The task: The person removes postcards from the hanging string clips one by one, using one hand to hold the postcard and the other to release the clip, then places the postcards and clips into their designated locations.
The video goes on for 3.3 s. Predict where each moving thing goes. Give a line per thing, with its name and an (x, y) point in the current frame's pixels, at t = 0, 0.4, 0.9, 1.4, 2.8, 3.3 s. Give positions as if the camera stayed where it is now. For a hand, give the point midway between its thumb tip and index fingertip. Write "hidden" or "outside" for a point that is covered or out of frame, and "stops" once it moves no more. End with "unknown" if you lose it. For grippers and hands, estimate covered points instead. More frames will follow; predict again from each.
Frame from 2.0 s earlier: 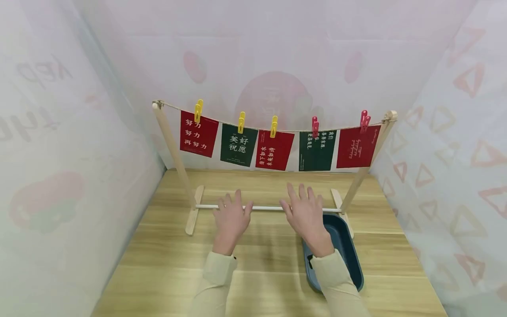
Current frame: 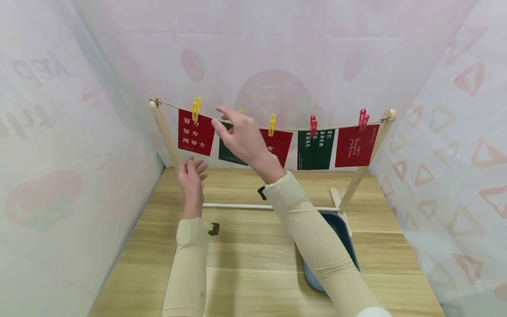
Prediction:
right hand: (208, 117) (199, 106) (194, 101) stops

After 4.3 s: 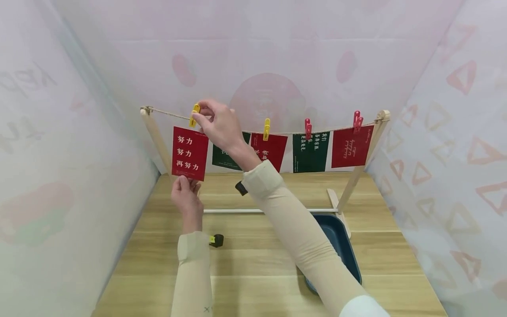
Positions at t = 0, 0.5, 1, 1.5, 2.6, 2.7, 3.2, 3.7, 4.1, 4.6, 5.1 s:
red postcard with three rows of white characters: (189, 154) (192, 164) (193, 178) (193, 193) (197, 216) (198, 219) (205, 227) (208, 232) (215, 239) (217, 243) (217, 244)
yellow clothespin: (194, 115) (205, 135) (222, 154) (239, 174) (293, 210) (297, 212) (308, 224) (312, 226) hidden hidden hidden
left hand: (178, 173) (181, 184) (183, 198) (181, 213) (182, 236) (183, 239) (189, 243) (195, 250) (199, 255) (202, 259) (201, 263)
right hand: (187, 113) (197, 131) (215, 151) (230, 174) (284, 210) (288, 215) (299, 225) (305, 230) stops

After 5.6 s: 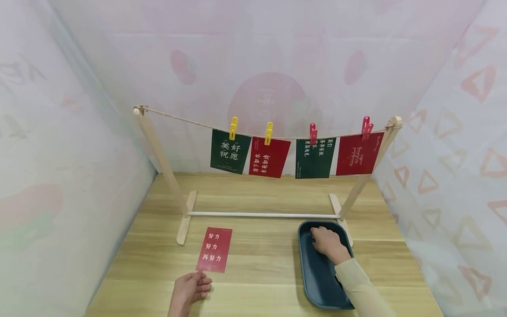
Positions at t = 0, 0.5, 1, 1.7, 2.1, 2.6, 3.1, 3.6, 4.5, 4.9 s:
left hand: (197, 273) (194, 269) (194, 257) (206, 234) (207, 222) (203, 206) (197, 186) (196, 173) (199, 161) (205, 156)
right hand: (306, 239) (308, 234) (311, 220) (299, 203) (286, 197) (273, 186) (259, 167) (247, 147) (230, 125) (226, 120)

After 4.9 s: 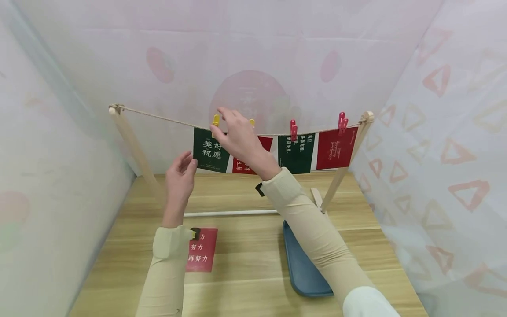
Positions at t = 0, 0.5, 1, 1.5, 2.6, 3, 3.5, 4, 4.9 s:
green postcard with four large white characters: (212, 151) (213, 154) (214, 155) (214, 154) (212, 154) (210, 154) (204, 158) (203, 165) (202, 184)
yellow clothespin: (215, 125) (215, 126) (215, 126) (215, 125) (216, 121) (217, 117) (225, 125) (236, 145) (248, 176)
left hand: (188, 155) (190, 160) (192, 161) (191, 161) (188, 160) (186, 160) (179, 165) (181, 172) (180, 190)
right hand: (208, 119) (206, 121) (207, 120) (206, 120) (206, 116) (209, 113) (218, 121) (231, 143) (240, 176)

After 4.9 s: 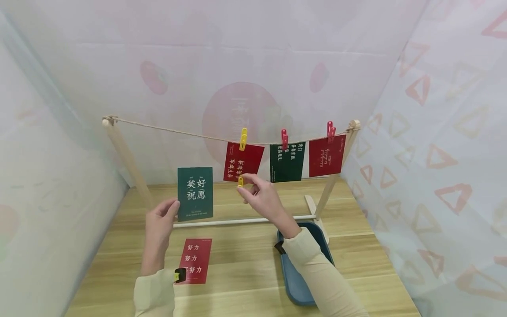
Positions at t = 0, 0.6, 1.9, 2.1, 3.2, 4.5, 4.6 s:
green postcard with four large white characters: (195, 193) (197, 205) (190, 234) (189, 238) (192, 257) stops
yellow clothespin: (241, 183) (254, 194) (275, 220) (280, 224) (293, 250) stops
left hand: (173, 199) (174, 209) (168, 239) (167, 244) (172, 259) (170, 263) (169, 264)
right hand: (233, 184) (244, 193) (265, 219) (271, 224) (284, 251) stops

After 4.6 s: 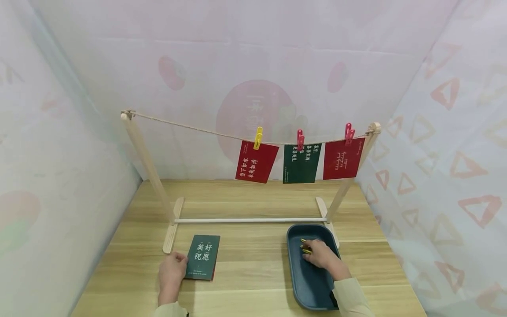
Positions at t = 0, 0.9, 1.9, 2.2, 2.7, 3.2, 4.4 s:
left hand: (178, 259) (178, 254) (183, 233) (185, 227) (190, 215) (201, 205) (223, 179)
right hand: (296, 251) (296, 232) (291, 196) (288, 189) (282, 177) (275, 165) (260, 138)

